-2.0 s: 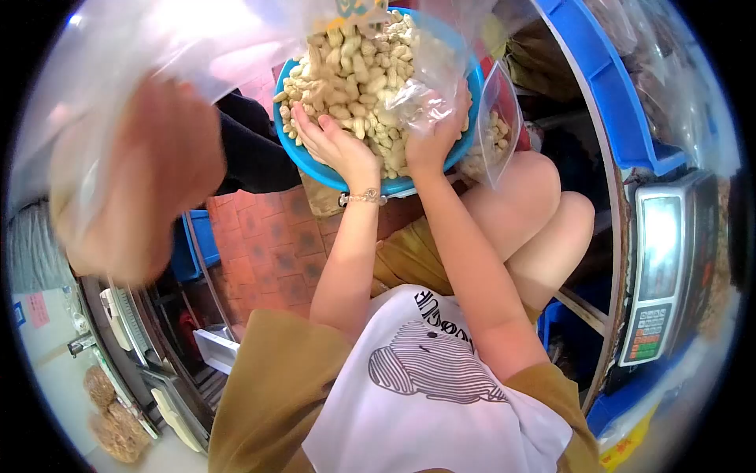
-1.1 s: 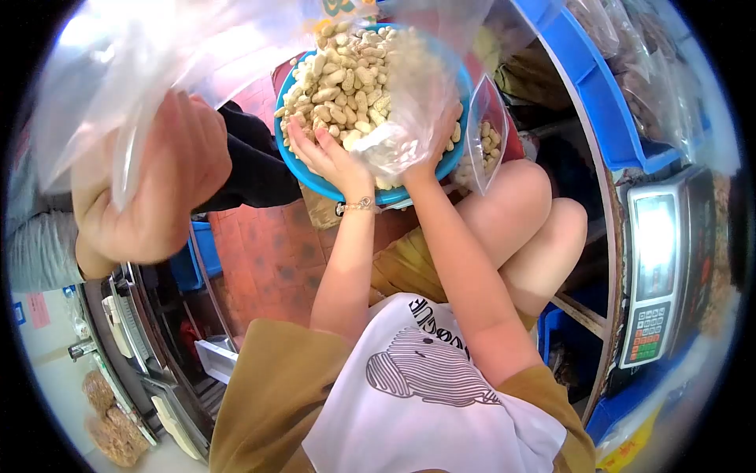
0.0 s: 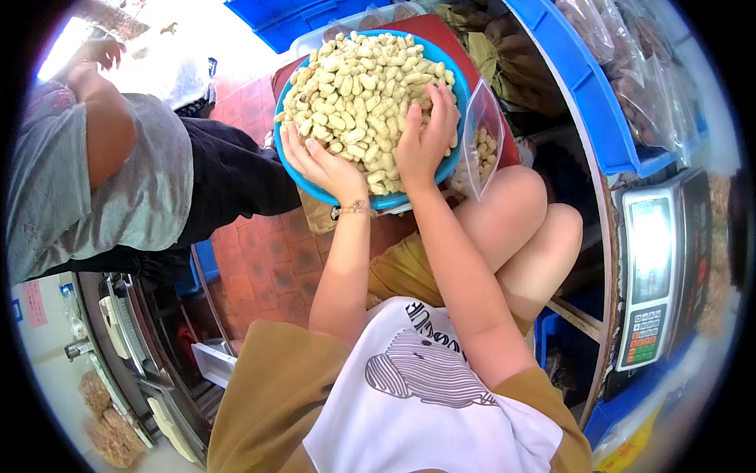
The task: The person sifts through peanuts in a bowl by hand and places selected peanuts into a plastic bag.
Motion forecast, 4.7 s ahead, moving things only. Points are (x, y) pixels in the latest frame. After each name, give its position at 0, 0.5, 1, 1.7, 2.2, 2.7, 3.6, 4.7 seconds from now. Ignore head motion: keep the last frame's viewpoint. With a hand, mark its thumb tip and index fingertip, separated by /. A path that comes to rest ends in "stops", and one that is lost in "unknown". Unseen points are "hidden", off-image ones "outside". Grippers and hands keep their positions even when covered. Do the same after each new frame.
left hand: (308, 140)/(293, 123) (297, 141)/(295, 127) (303, 149)/(298, 140) (358, 186)/(324, 167) (378, 198)/(365, 179) (381, 195)/(378, 185) (295, 132)/(299, 133) (286, 93)/(284, 74)
right hand: (413, 106)/(430, 86) (414, 104)/(424, 85) (416, 132)/(418, 107) (401, 192)/(398, 186) (398, 184)/(403, 179) (385, 190)/(388, 186) (410, 171)/(406, 169) (386, 89)/(383, 77)

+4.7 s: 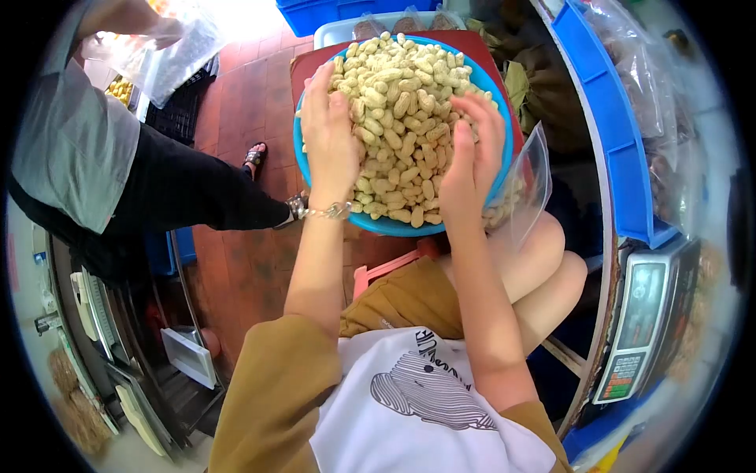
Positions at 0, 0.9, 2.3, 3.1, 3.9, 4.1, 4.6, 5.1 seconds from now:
handful of peanuts: hidden (413, 76) (416, 45) (455, 99) (542, 233) (541, 233) (536, 214) hidden
left hand: (337, 92)/(333, 66) (401, 65)/(410, 60) (410, 30)/(418, 20) (402, 65)/(427, 31) (533, 198)/(552, 174) (537, 196)/(549, 180) (526, 181)/(532, 170) (540, 226)/(524, 195)
right hand: (463, 123)/(458, 106) (419, 72)/(417, 65) (429, 32)/(416, 29) (515, 87)/(495, 45) (574, 223)/(567, 190) (574, 220)/(566, 189) (574, 211)/(566, 183) (561, 217)/(563, 194)

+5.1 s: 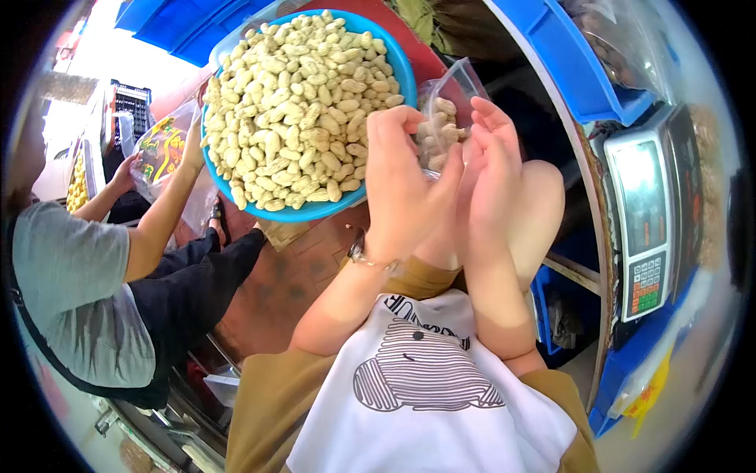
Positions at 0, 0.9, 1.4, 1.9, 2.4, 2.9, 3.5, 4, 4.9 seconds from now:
handful of peanuts: hidden hidden hidden hidden hidden (266, 80) (264, 67) (267, 62) (271, 57)
left hand: (455, 148)/(417, 122) (423, 97)/(415, 105) (423, 215)/(423, 208) (199, 164)/(184, 139) (205, 66)/(237, 42) (246, 55)/(262, 48) (244, 53)/(266, 40) (247, 55)/(263, 38) (238, 40)/(254, 25)
right hand: (478, 128)/(472, 100) (490, 95)/(491, 88) (512, 114)/(512, 97) (350, 116)/(331, 82) (247, 120)/(244, 58) (254, 96)/(259, 51) (255, 74)/(262, 54) (256, 66)/(262, 46) (248, 46)/(255, 36)

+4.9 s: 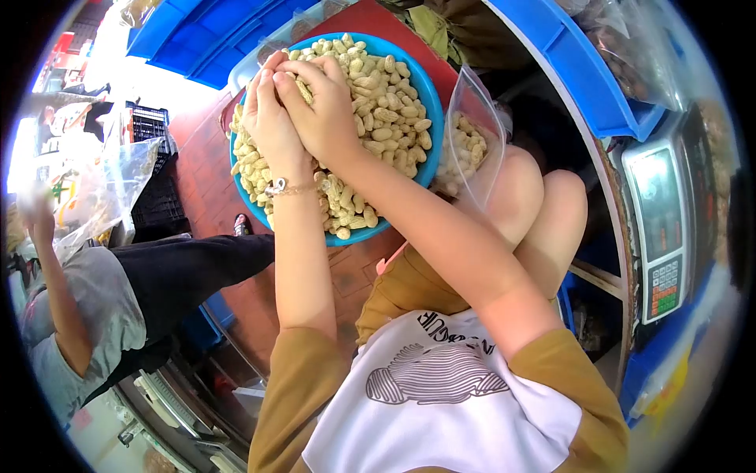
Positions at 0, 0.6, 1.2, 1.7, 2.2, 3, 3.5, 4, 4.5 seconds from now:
handful of peanuts: (301, 90) (284, 104) (289, 113) (273, 114) (284, 113) (313, 131) (462, 167) (511, 189) (482, 167)
left hand: (266, 72)/(280, 56) (252, 86)/(268, 59) (254, 109)/(266, 79) (242, 100)/(257, 67) (233, 124)/(241, 86) (257, 135)/(265, 83) (384, 147)/(422, 77) (464, 161)/(493, 106) (440, 138)/(454, 82)
right hand: (278, 80)/(283, 69) (284, 69)/(274, 68) (307, 73)/(287, 72) (279, 78)/(262, 77) (314, 64)/(291, 54) (338, 91)/(317, 72) (528, 143)/(502, 91) (562, 171)/(539, 128) (530, 130)/(496, 101)

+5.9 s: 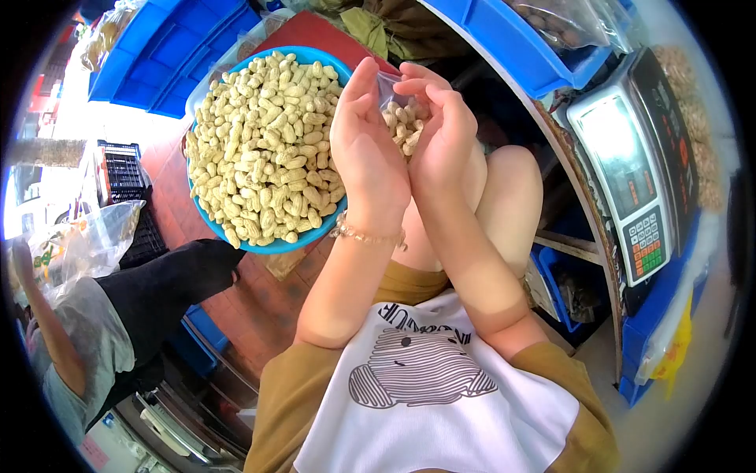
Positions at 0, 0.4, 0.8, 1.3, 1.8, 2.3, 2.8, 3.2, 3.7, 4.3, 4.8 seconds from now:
clear zip bag with peanuts: (402, 118) (402, 118) (401, 130) (393, 133) (383, 130) stops
left hand: (361, 96)/(367, 64) (376, 133)/(359, 129) (376, 140)/(363, 147) (354, 150)/(353, 158) (358, 200)/(354, 200) (227, 138)/(224, 129) (252, 130)/(243, 125) (160, 211)/(157, 216) (233, 203)/(232, 202) (209, 141)/(205, 132) (223, 138)/(219, 137)
right hand: (436, 90)/(401, 81) (433, 104)/(439, 80) (438, 123)/(443, 126) (437, 120)/(439, 120) (483, 197)/(483, 195) (534, 285)/(526, 280) (527, 295)/(524, 290) (528, 290)/(529, 277) (519, 296)/(524, 277) (415, 220)/(415, 197) (273, 151)/(263, 147)

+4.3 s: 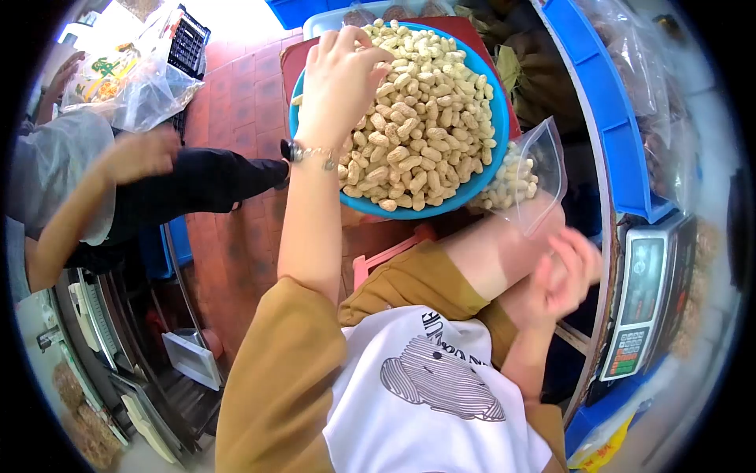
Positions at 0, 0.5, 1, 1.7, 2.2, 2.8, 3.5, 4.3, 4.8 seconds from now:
left hand: (383, 69)/(385, 58) (391, 76)/(387, 73) (398, 97)/(406, 88) (305, 149)/(298, 143) (329, 66)/(319, 45) (384, 67)/(366, 44) (378, 71)/(377, 46) (375, 67)/(369, 53) (377, 69)/(377, 55)
right hand: (545, 253)/(553, 237) (475, 131)/(474, 122) (458, 109)/(445, 97) (462, 120)/(457, 113) (455, 95)/(464, 69) (417, 39)/(406, 36) (391, 78)/(390, 56) (399, 76)/(409, 62) (406, 74)/(409, 62)

